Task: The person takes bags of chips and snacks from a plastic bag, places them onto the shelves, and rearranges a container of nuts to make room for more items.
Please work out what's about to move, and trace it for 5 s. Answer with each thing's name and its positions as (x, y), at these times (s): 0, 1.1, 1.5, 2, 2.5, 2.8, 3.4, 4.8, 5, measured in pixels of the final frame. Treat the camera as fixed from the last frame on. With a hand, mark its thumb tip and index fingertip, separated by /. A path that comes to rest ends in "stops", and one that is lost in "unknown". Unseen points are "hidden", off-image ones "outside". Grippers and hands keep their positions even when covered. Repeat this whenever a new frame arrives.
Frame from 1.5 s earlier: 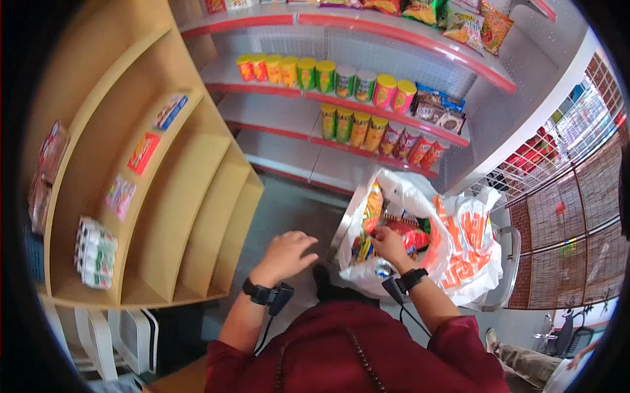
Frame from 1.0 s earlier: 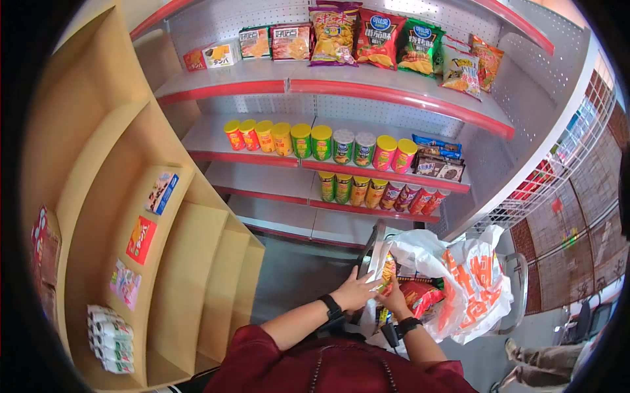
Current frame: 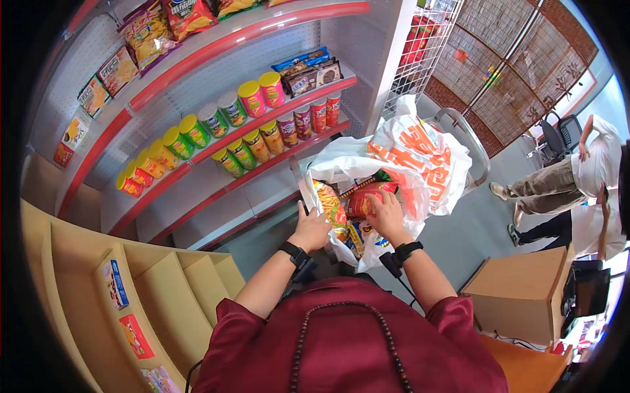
red tomato chips bag: (370, 199) (368, 184) (342, 182) (344, 184) (217, 181) (186, 156) (192, 13) (187, 15) (187, 15)
white plastic bag with orange print: (366, 201) (364, 196) (364, 196) (364, 196) (364, 196) (364, 196) (364, 196) (353, 191) (360, 199)
left hand: (326, 237)/(327, 231) (372, 208)/(356, 171) (346, 200)/(335, 171) (337, 212)/(320, 177) (206, 188)/(195, 168) (164, 157)/(165, 145) (136, 96)/(130, 88) (182, 159)/(181, 155) (214, 177)/(213, 174)
right hand: (370, 216)/(369, 197) (381, 166)/(382, 151) (376, 169)/(386, 139) (389, 155)/(401, 136) (212, 176)/(217, 147) (180, 178)/(191, 126) (185, 16)/outside (363, 146)/(370, 140) (385, 192)/(390, 189)

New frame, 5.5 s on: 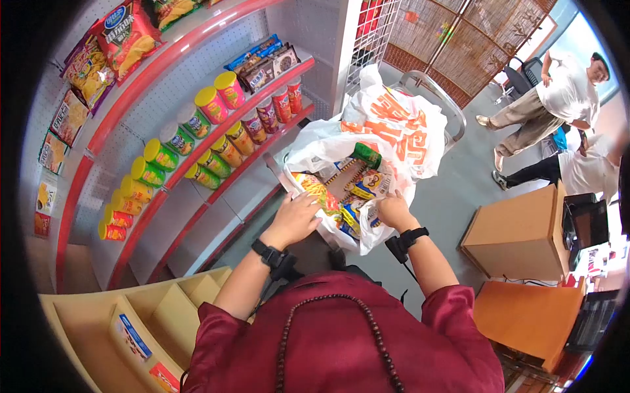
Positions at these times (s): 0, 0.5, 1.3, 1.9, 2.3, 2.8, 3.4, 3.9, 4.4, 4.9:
orange snack sticks bag: (317, 192) (317, 192) (315, 194) (343, 172) (323, 150) (364, 126) (284, 128) (186, 152) (217, 43) outside
left hand: (319, 220)/(318, 207) (329, 228)/(325, 219) (327, 230)/(323, 222) (337, 225)/(318, 184) (329, 176)/(304, 158) (353, 135)/(331, 111) (289, 174)/(277, 151) (187, 199)/(180, 176) (137, 155)/(133, 137) (95, 115)/(93, 109)
right hand: (379, 211)/(382, 208) (361, 213)/(357, 200) (336, 218)/(332, 210) (365, 159)/(365, 164) (364, 142)/(360, 149) (395, 180)/(404, 134) (312, 153)/(312, 117) (186, 169)/(193, 129) (204, 88)/(223, 49) outside

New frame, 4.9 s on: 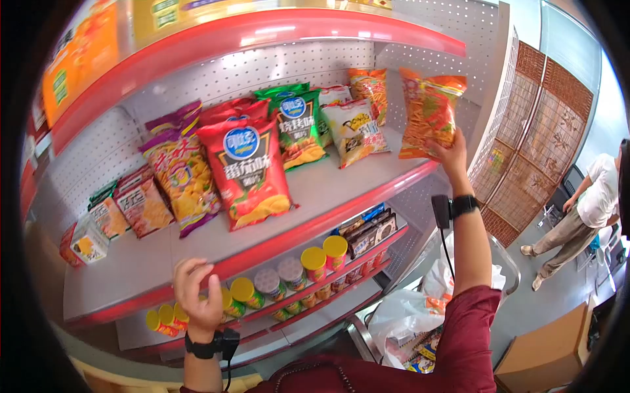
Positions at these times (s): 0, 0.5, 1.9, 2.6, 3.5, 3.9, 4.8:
orange snack sticks bag: (429, 114) (382, 99) hidden hidden hidden hidden (386, 102)
green barbecue chips bag: (441, 329) (441, 329) (441, 329) (446, 325) (450, 338) (453, 350) (435, 374)
white plastic bag with orange print: (413, 329) (413, 329) (418, 343) (417, 342) stops
left hand: (212, 278)/(209, 271) (214, 268)/(210, 260) outside (427, 383)/(423, 379) (452, 347)/(439, 330) (446, 353)/(435, 343) (437, 381)/(415, 364)
right hand: (432, 141)/(445, 127) (388, 124)/(392, 110) (445, 373)/(445, 364) (452, 332)/(451, 324) (453, 323)/(448, 320) (462, 351)/(454, 328) (438, 354)/(432, 341)

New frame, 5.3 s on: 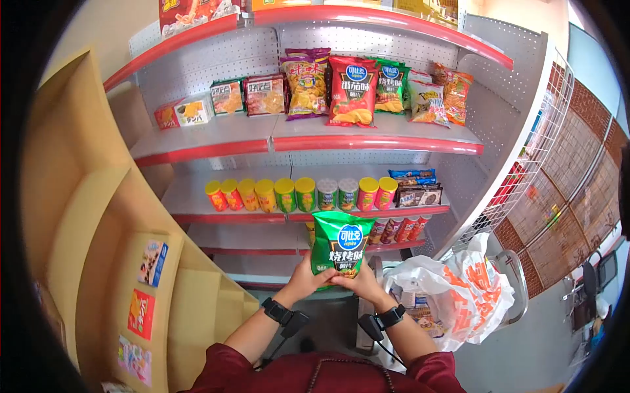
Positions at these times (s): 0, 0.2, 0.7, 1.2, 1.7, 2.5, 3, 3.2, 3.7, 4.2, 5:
green barbecue chips bag: (341, 247) (328, 239) (437, 114) (396, 93) (396, 100) stops
blue raccoon noodle packet: (426, 324) (426, 324) (426, 324) (426, 324) (426, 324) (426, 324) (420, 321) (420, 319) (397, 307) (393, 299) (397, 295)
left hand: (334, 272)/(324, 247) (324, 270)/(315, 235) (304, 231)/(307, 214) (299, 214)/(301, 201) (293, 229)/(295, 216) (332, 289)/(336, 280) (409, 325)/(409, 315) (416, 326)/(415, 310) (402, 311)/(395, 305) (394, 303)/(391, 296) (407, 305)/(402, 299)
right hand: (334, 279)/(345, 250) (324, 265)/(338, 237) (423, 135)/(442, 131) (395, 108)/(409, 97) (429, 137)/(439, 127) (430, 337)/(435, 328) (436, 331)/(433, 323) (439, 319)/(438, 312) (438, 325)/(445, 310) (434, 335)/(441, 327) (411, 329)/(411, 309)

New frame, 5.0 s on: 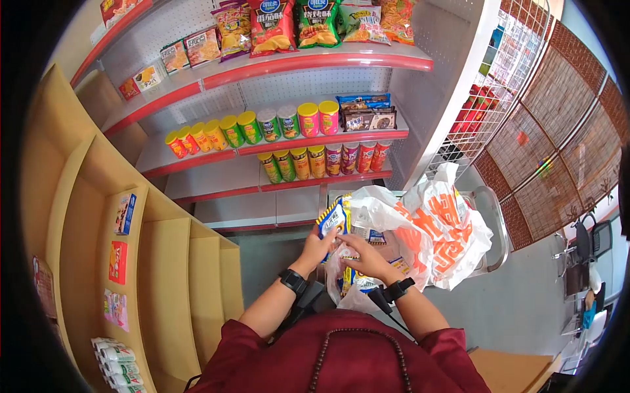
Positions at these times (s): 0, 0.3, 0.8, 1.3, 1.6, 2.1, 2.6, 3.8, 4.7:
blue raccoon noodle packet: (396, 267) (394, 267) (393, 268) (397, 258) (390, 247) (383, 229) (350, 235) (351, 239) (355, 246)
left hand: (337, 230)/(334, 223) (319, 226)/(324, 228) (323, 222)/(327, 223) (321, 218)/(325, 220) (318, 216)/(320, 217) (323, 221)/(326, 221) (338, 233)/(339, 226) (329, 220)/(336, 223) (338, 228)/(342, 230)
right hand: (346, 260)/(343, 236) (388, 261)/(390, 250) (390, 277)/(403, 263) (399, 259)/(405, 243) (400, 257)/(402, 243) (389, 232)/(395, 220) (351, 249)/(349, 225) (360, 233)/(368, 222) (373, 222)/(376, 217)

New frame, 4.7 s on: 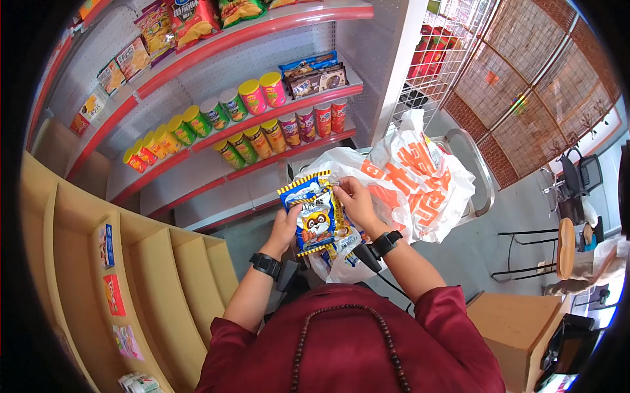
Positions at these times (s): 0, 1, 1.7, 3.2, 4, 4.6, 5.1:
blue raccoon noodle packet: (303, 191) (220, 337) (255, 331) (196, 336) (142, 311) (131, 316) (107, 309)
blue raccoon noodle packet: (316, 222) (253, 344) (282, 336) (210, 339) (152, 316) (140, 319) (117, 314)
white plastic bag with orange print: (362, 211) (362, 211) (362, 211) (267, 241) (209, 252) (205, 252) (139, 299)
metal trolley cart: (396, 198) (396, 198) (396, 198) (300, 223) (231, 234) (221, 240) (143, 289)
left hand: (298, 205)/(305, 205) (224, 355)/(236, 340) (285, 341)/(270, 338) (209, 343)/(207, 342) (152, 320)/(152, 320) (140, 325)/(140, 323) (118, 322)/(117, 317)
right hand: (335, 189)/(339, 183) (235, 310)/(237, 307) (253, 308)/(255, 309) (215, 248)/(227, 239) (167, 254)/(180, 249) (164, 257)/(177, 250) (120, 306)/(109, 291)

